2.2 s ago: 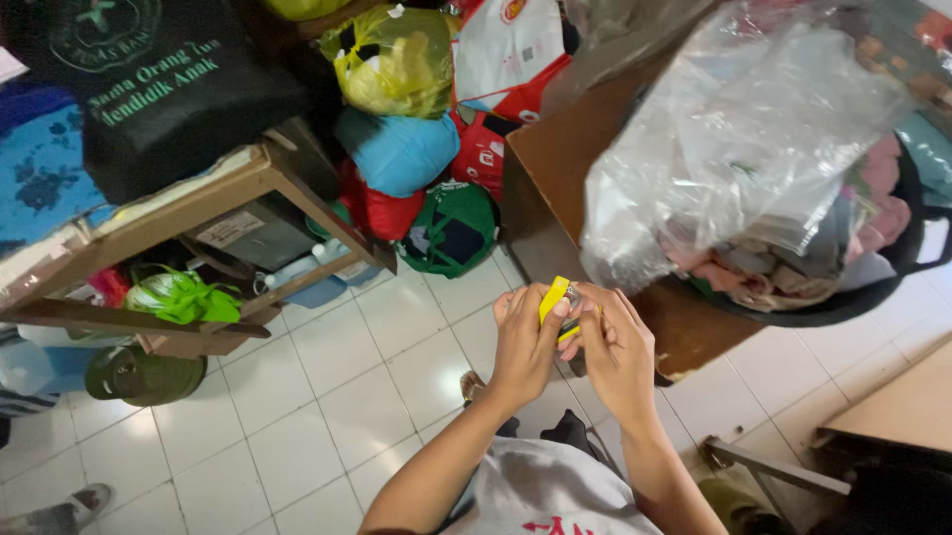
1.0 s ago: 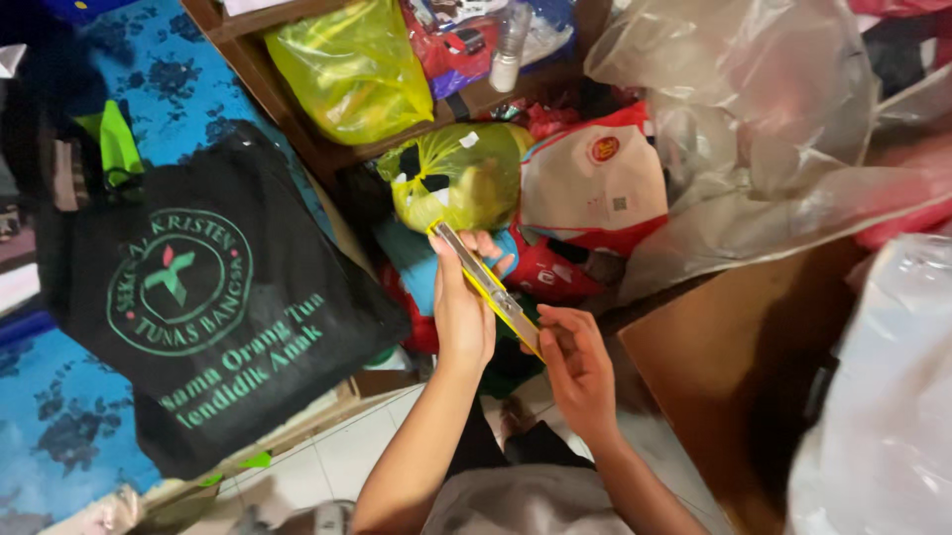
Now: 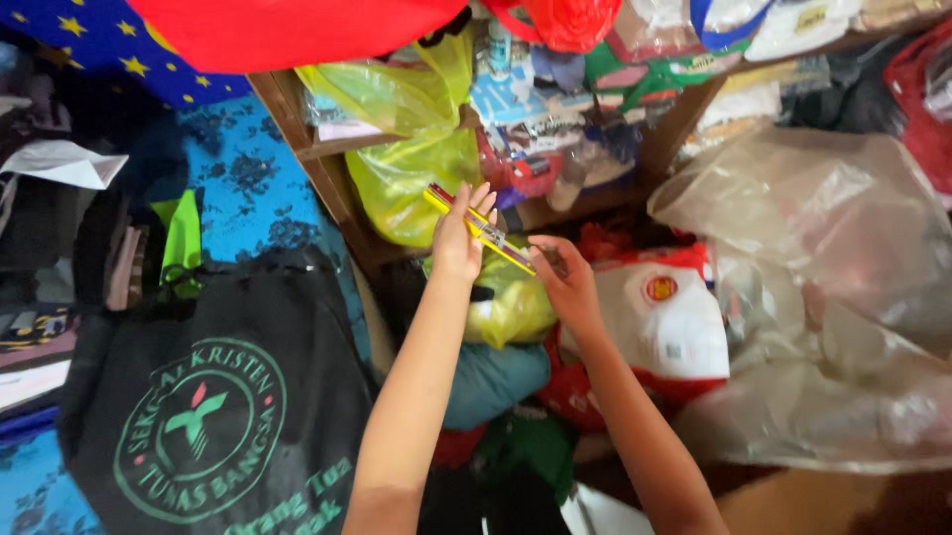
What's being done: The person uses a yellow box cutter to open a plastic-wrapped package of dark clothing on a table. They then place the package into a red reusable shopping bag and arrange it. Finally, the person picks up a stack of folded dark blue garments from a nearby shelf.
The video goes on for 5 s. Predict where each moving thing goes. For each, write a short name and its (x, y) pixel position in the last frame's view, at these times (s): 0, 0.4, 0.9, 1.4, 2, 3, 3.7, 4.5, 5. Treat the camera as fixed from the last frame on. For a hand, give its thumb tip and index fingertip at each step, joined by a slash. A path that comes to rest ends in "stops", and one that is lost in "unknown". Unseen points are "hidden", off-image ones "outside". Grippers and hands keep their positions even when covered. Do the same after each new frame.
yellow stapler: (482, 230) (463, 199) (470, 185) (473, 199) (545, 322) (431, 411) (436, 394) (429, 342) (456, 383)
small green staple box: hidden hidden hidden (502, 126) (575, 286) (437, 358) (447, 342) (470, 331) (471, 332)
left hand: (461, 188)/(471, 183) (448, 165)/(445, 151) (457, 153)/(455, 131) (470, 162)/(471, 148) (559, 274)/(565, 265) (420, 358)/(425, 342) (428, 342)/(441, 331) (453, 331)/(442, 315) (452, 335)/(463, 326)
right hand: (533, 253)/(531, 239) (507, 182)/(507, 169) (476, 129)/(467, 106) (505, 138)/(505, 119) (601, 296)/(589, 279) (459, 376)/(456, 355) (452, 368)/(456, 347) (496, 338)/(488, 326) (494, 334)/(495, 327)

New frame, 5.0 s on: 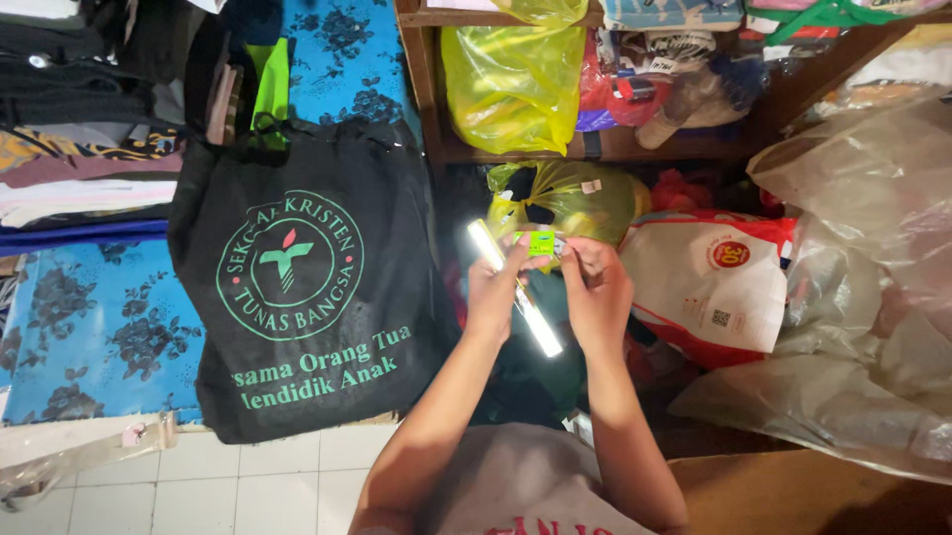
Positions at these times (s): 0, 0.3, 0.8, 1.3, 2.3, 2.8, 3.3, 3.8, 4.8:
yellow stapler: (516, 288) (530, 303) (544, 299) (576, 233) (599, 230) (598, 493) outside outside outside
small green staple box: (543, 244) (553, 250) (575, 253) (621, 181) hidden hidden hidden hidden hidden
left hand: (524, 242)/(535, 236) (531, 252)/(541, 245) (554, 249)/(561, 250) (583, 174)/(599, 185) (587, 149)/(616, 162) (652, 461)/(662, 479) outside outside unknown
right hand: (567, 251)/(568, 244) (581, 254)/(584, 246) (651, 252)/(626, 261) (647, 183)/(645, 195) (686, 185)/(672, 158) (672, 481)/(662, 488) outside outside outside

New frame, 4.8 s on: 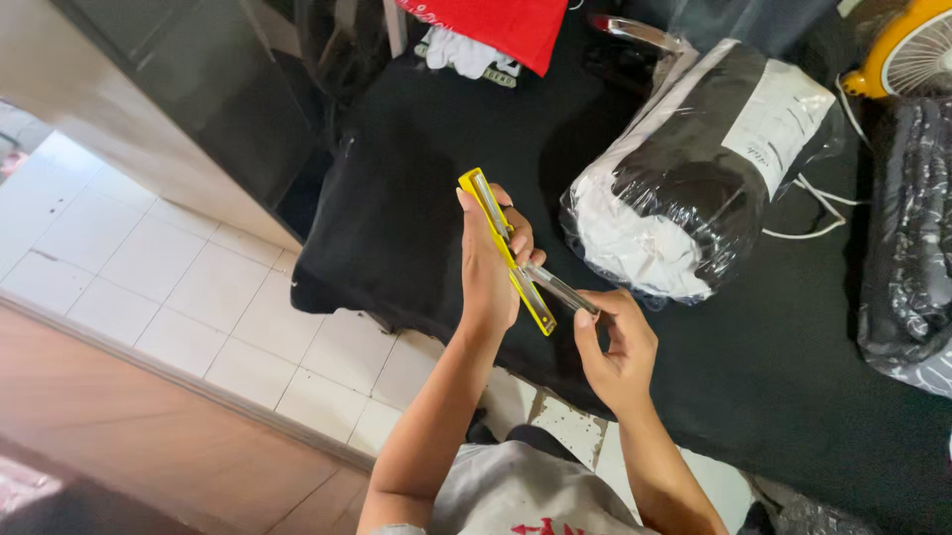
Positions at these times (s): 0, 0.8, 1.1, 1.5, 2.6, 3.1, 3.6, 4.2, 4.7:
yellow stapler: (513, 257) (530, 138) (551, 138) (579, 133) (577, 121) (578, 121) (581, 120) (574, 109) (589, 127)
strip of staples: hidden (605, 219) (625, 216) (642, 189) (590, 181) (594, 173) (592, 168) hidden hidden
left hand: (457, 196)/(507, 204) (497, 79)/(541, 113) (525, 76)/(565, 114) (557, 72)/(594, 110) (561, 57)/(597, 98) (566, 56)/(598, 96) (571, 56)/(601, 99) (556, 53)/(594, 88) (592, 71)/(616, 85)
right hand: (579, 309)/(581, 295) (629, 209)/(610, 205) (641, 205)/(623, 184) (648, 194)/(628, 183) (597, 191)/(599, 174) (602, 183)/(600, 167) (600, 179)/(601, 160) (607, 186)/(610, 142) (586, 197)/(589, 169)

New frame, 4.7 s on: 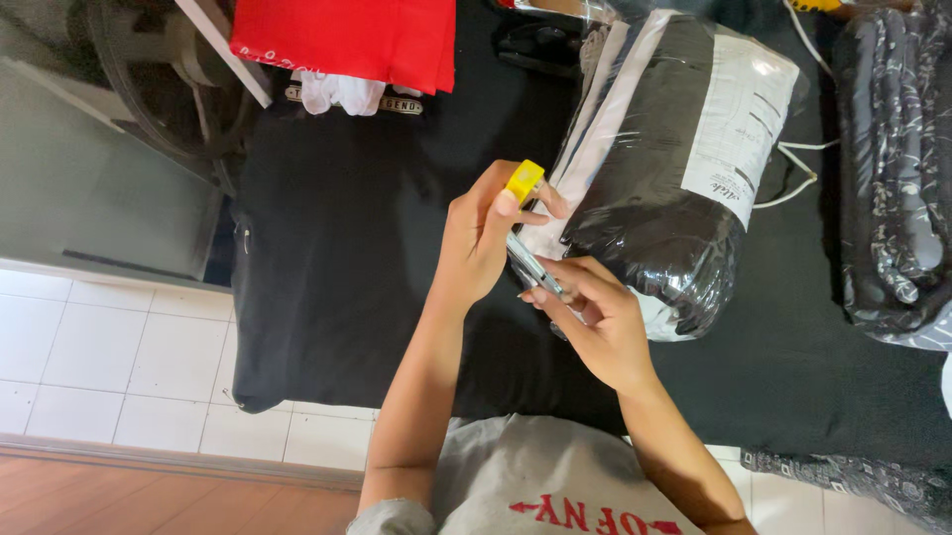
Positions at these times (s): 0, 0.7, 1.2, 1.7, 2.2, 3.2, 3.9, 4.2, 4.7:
yellow stapler: (524, 230) (554, 233) (519, 230) (566, 227) (558, 216) (507, 271) (522, 280) (534, 291) (709, 385)
left hand: (510, 188)/(546, 180) (550, 189)/(585, 190) (465, 168)/(505, 168) (511, 194)/(537, 147) (531, 243)/(516, 150) (447, 203)/(520, 195) (496, 239)/(498, 218) (509, 240)/(508, 233) (689, 344)/(679, 333)
right hand: (541, 298)/(536, 264) (584, 258)/(606, 216) (558, 310)/(574, 239) (609, 218)/(630, 161) (523, 253)/(588, 155) (514, 235)/(481, 237) (532, 234)/(490, 254) (544, 253)/(508, 234) (731, 355)/(686, 310)

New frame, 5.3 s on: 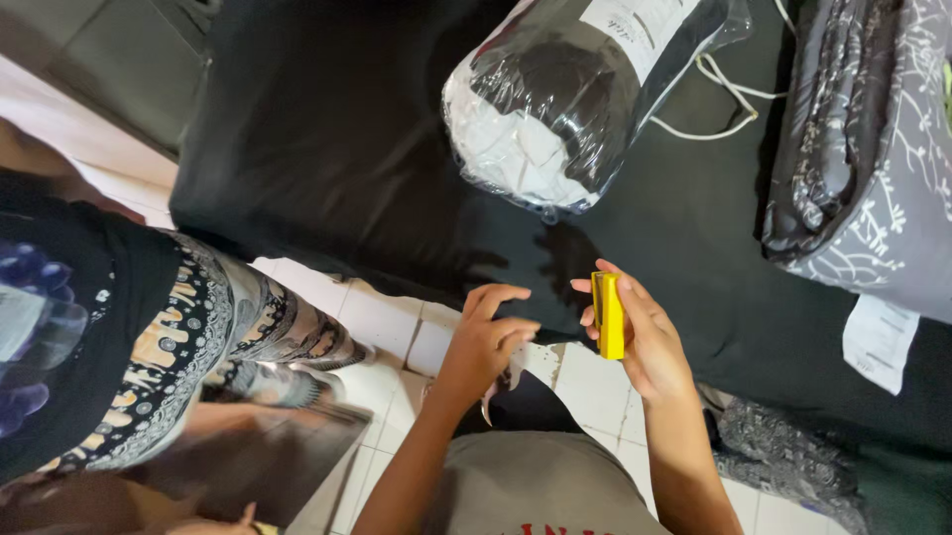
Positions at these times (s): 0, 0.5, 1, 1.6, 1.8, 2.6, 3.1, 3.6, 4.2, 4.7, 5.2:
yellow stapler: (608, 315) (534, 265) (568, 211) (547, 221) (541, 208) (539, 208) (531, 218) (522, 223) (525, 214) (529, 212) (526, 202)
plastic-wrapped clothing package: (580, 74) (580, 74) (594, 53) (592, 76) (592, 78) (588, 85) (587, 83) (588, 91) stops
left hand: (528, 338)/(534, 331) (459, 249)/(480, 203) (505, 172)/(548, 124) (501, 187)/(528, 163) (503, 183)/(525, 169) (508, 187)/(510, 165) (502, 170)/(510, 160) (496, 187)/(509, 165) (503, 184)/(526, 167) (511, 182)/(521, 167) (501, 179)/(518, 169)
right hand: (629, 280)/(599, 265) (516, 249)/(523, 225) (562, 202)/(574, 157) (534, 209)/(549, 186) (531, 195)/(543, 175) (530, 192)/(540, 188) (530, 202)/(535, 190) (522, 208)/(527, 191) (529, 204)/(533, 179) (533, 205)/(539, 181) (531, 199)/(541, 179)

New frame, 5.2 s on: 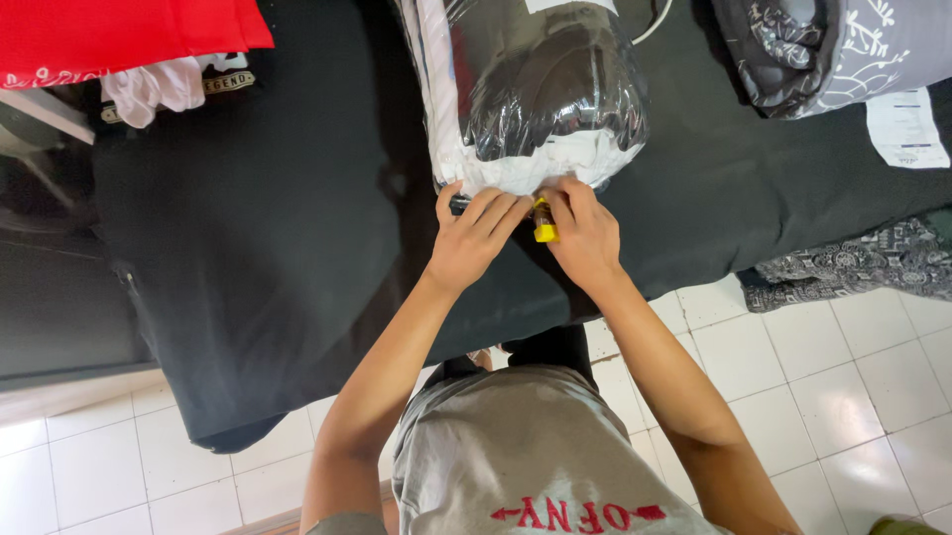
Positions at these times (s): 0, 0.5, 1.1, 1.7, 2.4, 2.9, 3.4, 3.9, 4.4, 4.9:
yellow stapler: (543, 221) (556, 246) (557, 237) (559, 259) (559, 239) (561, 240) (574, 240) (559, 246) (561, 233) (558, 250)
left hand: (507, 216)/(521, 198) (510, 226)/(522, 212) (510, 216)/(523, 201) (528, 208)/(524, 205) (508, 220)/(522, 209) (509, 226)/(526, 213) (518, 214)/(526, 206) (524, 213)/(530, 205) (510, 225)/(527, 208) (512, 226)/(528, 205)
right hand: (544, 215)/(546, 192) (544, 231)/(547, 216) (550, 221)/(549, 204) (544, 237)/(548, 219) (550, 227)/(549, 211) (552, 225)/(548, 211) (552, 224)/(555, 205) (548, 229)/(546, 204) (546, 226)/(549, 208) (554, 230)/(550, 209)

